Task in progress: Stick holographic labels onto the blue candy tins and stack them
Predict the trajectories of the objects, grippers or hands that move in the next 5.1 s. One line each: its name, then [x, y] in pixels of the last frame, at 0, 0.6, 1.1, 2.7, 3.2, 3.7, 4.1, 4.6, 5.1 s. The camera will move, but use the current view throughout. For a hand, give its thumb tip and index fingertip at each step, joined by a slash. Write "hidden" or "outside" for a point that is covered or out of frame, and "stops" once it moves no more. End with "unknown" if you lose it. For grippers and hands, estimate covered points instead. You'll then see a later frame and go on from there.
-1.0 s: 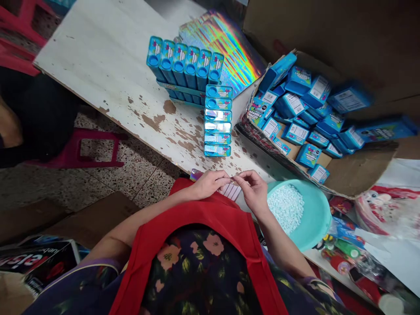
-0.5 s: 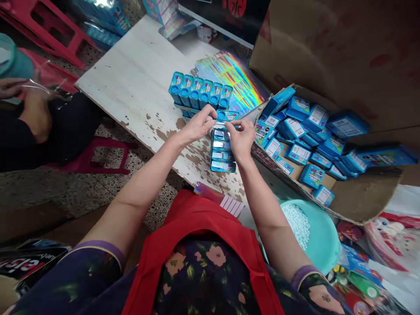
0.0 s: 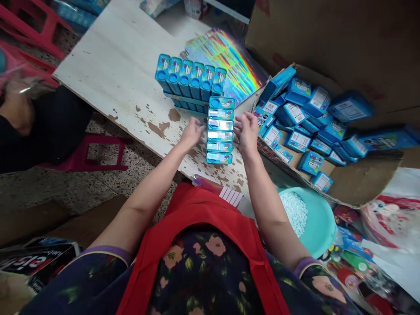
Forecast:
pack of six blue candy tins: [220, 130] [220, 130] [220, 130] [216, 141] [139, 129] [119, 96] stops
folded holographic label sheet: [218, 190] [218, 188] [223, 195] [222, 189] [222, 189] [208, 183] [212, 187] stops
left hand: [202, 128]/[200, 129] [217, 181]/[215, 185] [223, 193]/[220, 200] [208, 145]/[212, 136] [142, 129]/[136, 125] unknown

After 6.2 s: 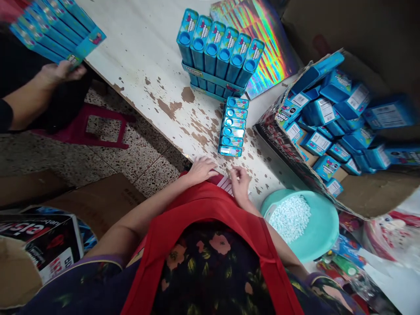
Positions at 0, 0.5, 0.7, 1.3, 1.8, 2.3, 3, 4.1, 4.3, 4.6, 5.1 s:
holographic label: hidden hidden hidden hidden hidden hidden hidden [222, 166] [225, 150] [228, 140] [231, 141]
left hand: [217, 169]/[215, 169] [215, 170]/[213, 173] [216, 169]/[214, 173] [217, 169]/[215, 172] [217, 168]/[215, 171] [217, 168]/[215, 171] [213, 167]/[216, 166] [220, 166]/[219, 168] [217, 147]/[221, 146] [220, 137]/[222, 135] [218, 143]/[216, 147]
right hand: [233, 169]/[232, 165] [220, 184]/[215, 180] [220, 182]/[220, 171] [217, 183]/[219, 171] [219, 182]/[222, 170] [218, 182]/[222, 171] [214, 182]/[217, 168] [229, 164]/[230, 166] [233, 148]/[234, 149] [234, 139]/[239, 139] [244, 140]/[247, 142]

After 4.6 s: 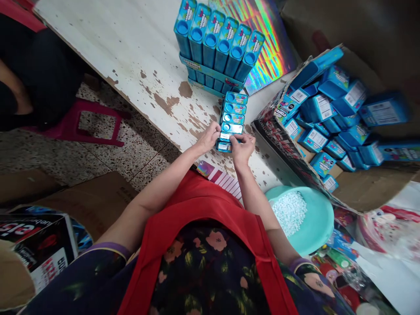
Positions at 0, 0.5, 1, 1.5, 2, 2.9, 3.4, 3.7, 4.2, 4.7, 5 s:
folded holographic label sheet: [220, 179] [220, 179] [212, 174] [212, 173] [218, 176] [220, 176] [210, 173] [210, 171] [207, 174] [222, 178] [222, 178]
holographic label: hidden hidden hidden hidden [215, 161] [229, 127] stops
holographic label: hidden hidden hidden hidden hidden hidden hidden hidden [205, 164] [227, 116] [228, 116]
left hand: [219, 133]/[220, 131] [217, 139]/[215, 143] [208, 163]/[207, 164] [209, 162]/[213, 160] [211, 162]/[209, 169] [212, 137]/[212, 135] [205, 160]/[204, 163] [205, 159]/[204, 162] [205, 161]/[209, 163] [222, 119]/[223, 115] [221, 118]/[222, 112]
right hand: [233, 136]/[237, 135] [243, 137]/[246, 138] [211, 179]/[210, 167] [210, 175]/[211, 178] [219, 160]/[221, 163] [245, 130]/[250, 129] [209, 174]/[208, 162] [208, 171]/[207, 170] [207, 166]/[207, 169] [235, 116]/[235, 119] [235, 117]/[238, 119]

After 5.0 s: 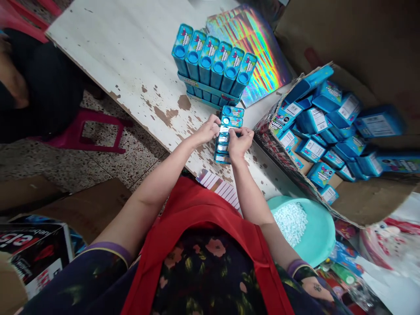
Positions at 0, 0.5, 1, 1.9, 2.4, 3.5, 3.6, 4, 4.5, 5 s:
folded holographic label sheet: [220, 188] [220, 188] [209, 181] [208, 183] [207, 183] [220, 187] stops
left hand: [219, 130]/[220, 125] [206, 146]/[206, 146] [202, 168]/[203, 170] [203, 166]/[204, 167] [204, 167]/[203, 169] [216, 123]/[219, 119] [216, 118]/[219, 115] [219, 125]/[218, 122] [218, 178]/[217, 178] [220, 176]/[217, 181]
right hand: [232, 129]/[235, 131] [242, 137]/[245, 136] [207, 178]/[206, 167] [205, 183]/[205, 169] [205, 185]/[204, 171] [234, 125]/[236, 127] [235, 120]/[236, 123] [236, 119]/[243, 120] [226, 182]/[226, 179] [221, 189]/[220, 177]

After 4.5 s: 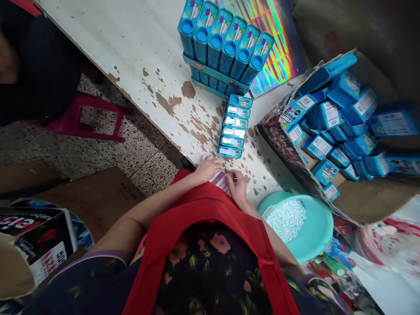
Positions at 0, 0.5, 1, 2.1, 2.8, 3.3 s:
holographic label: hidden hidden hidden [232, 150] [235, 100] [237, 100]
left hand: [220, 171]/[218, 171] [221, 170]/[218, 174] [221, 168]/[218, 172] [228, 150]/[227, 155] [228, 96]/[230, 95] [229, 97]/[230, 95]
right hand: [228, 176]/[228, 173] [222, 182]/[222, 170] [221, 185]/[217, 178] [241, 149]/[241, 150] [246, 100]/[244, 100] [247, 101]/[247, 102]

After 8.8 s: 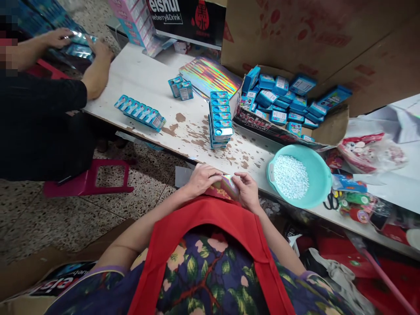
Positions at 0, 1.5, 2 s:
folded holographic label sheet: [222, 186] [230, 175] [231, 172]
left hand: [221, 176]/[222, 177] [221, 169]/[219, 169] [218, 163]/[218, 164]
right hand: [233, 176]/[234, 175] [248, 168]/[249, 174] [253, 166]/[254, 172]

